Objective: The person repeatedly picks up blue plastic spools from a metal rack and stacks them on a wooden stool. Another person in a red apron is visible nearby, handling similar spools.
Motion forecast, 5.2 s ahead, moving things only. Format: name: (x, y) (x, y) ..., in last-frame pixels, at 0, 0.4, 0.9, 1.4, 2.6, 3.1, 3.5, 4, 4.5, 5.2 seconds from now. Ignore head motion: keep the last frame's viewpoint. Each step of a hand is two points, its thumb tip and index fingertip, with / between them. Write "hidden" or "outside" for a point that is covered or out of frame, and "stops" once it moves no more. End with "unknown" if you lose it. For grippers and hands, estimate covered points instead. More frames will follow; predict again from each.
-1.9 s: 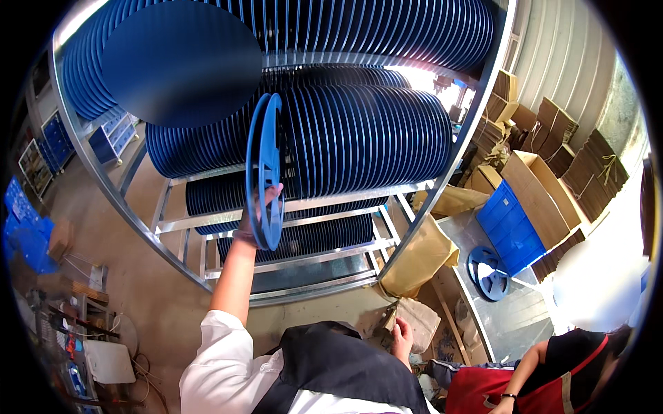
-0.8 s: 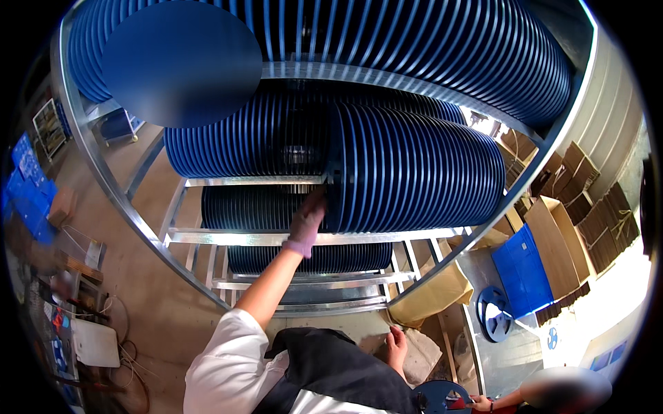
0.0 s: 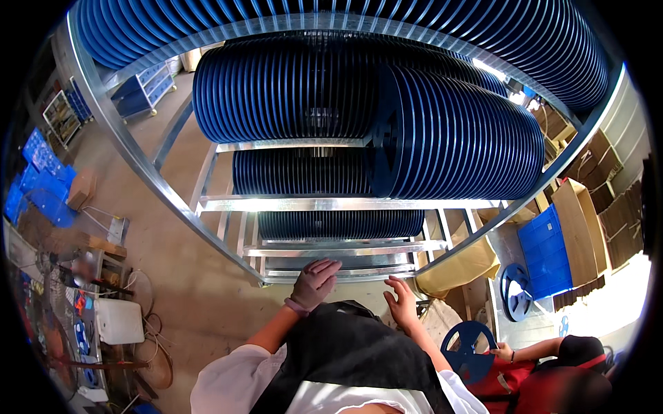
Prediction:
left hand: (333, 278)/(339, 266) (295, 253)/(304, 239) (258, 234)/(267, 220) (255, 234)/(264, 222) (243, 196)/(238, 175) (214, 136)/(203, 140) (214, 133)/(204, 140) (215, 128)/(207, 137) (205, 133)/(201, 142) (205, 134)/(205, 137)
right hand: (386, 293)/(388, 281) (337, 155)/(335, 140) (335, 99)/(339, 90) (334, 102)/(340, 100) (261, 115)/(265, 87) (258, 114)/(269, 83) (270, 117)/(282, 87) (301, 118)/(320, 98) (291, 126)/(311, 105) (280, 134)/(283, 114)

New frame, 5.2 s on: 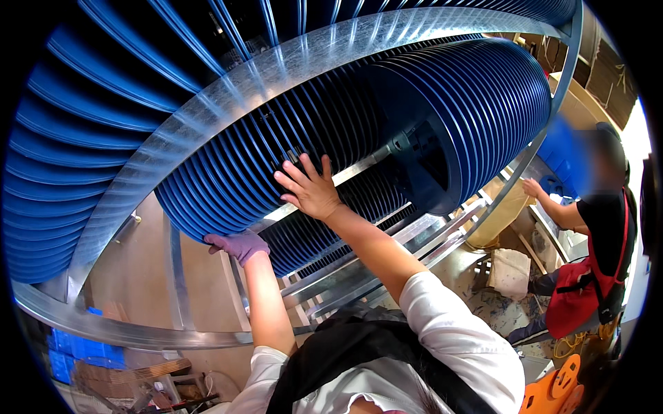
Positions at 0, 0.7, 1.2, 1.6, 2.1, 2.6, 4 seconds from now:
blue plastic spool: (404, 142) (404, 142) (404, 142) (410, 134) (456, 134) (480, 173) (353, 148)
blue plastic spool: hidden hidden hidden hidden (304, 137) (308, 130) (355, 290)
left hand: (205, 241)/(206, 239) (264, 240)/(263, 217) (326, 229)/(296, 211) (324, 239)/(292, 229) (308, 169)/(303, 142) (299, 148)/(299, 151) (361, 340)/(355, 340)
right hand: (284, 197)/(276, 175) (429, 226)/(463, 205) (429, 212)/(448, 195) (432, 190)/(439, 181) (482, 210)/(501, 202) (507, 270)/(528, 253) (371, 186)/(372, 172)

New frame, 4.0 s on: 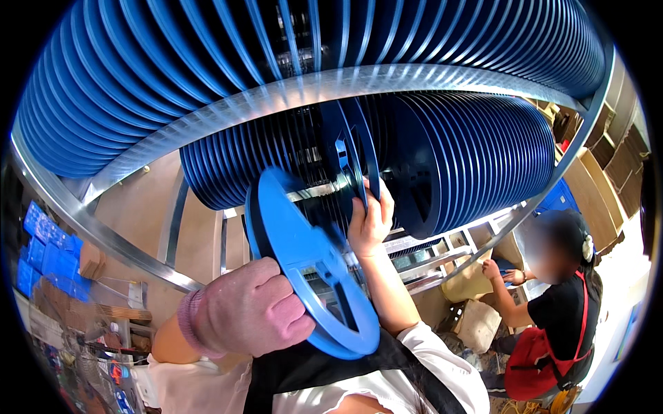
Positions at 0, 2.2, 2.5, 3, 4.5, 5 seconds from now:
blue plastic spool: (309, 264) (441, 187) (410, 167) (389, 173) (349, 198) (430, 173)
left hand: (302, 309)/(298, 306) (401, 218)/(393, 179) (399, 195)/(396, 173) (392, 200)/(399, 179) (381, 237)/(396, 217) (425, 201)/(411, 170)
right hand: (357, 196)/(361, 185) (479, 263)/(474, 236) (450, 226)/(461, 195) (413, 245)/(432, 232) (412, 239)/(412, 229) (444, 266)/(449, 218)

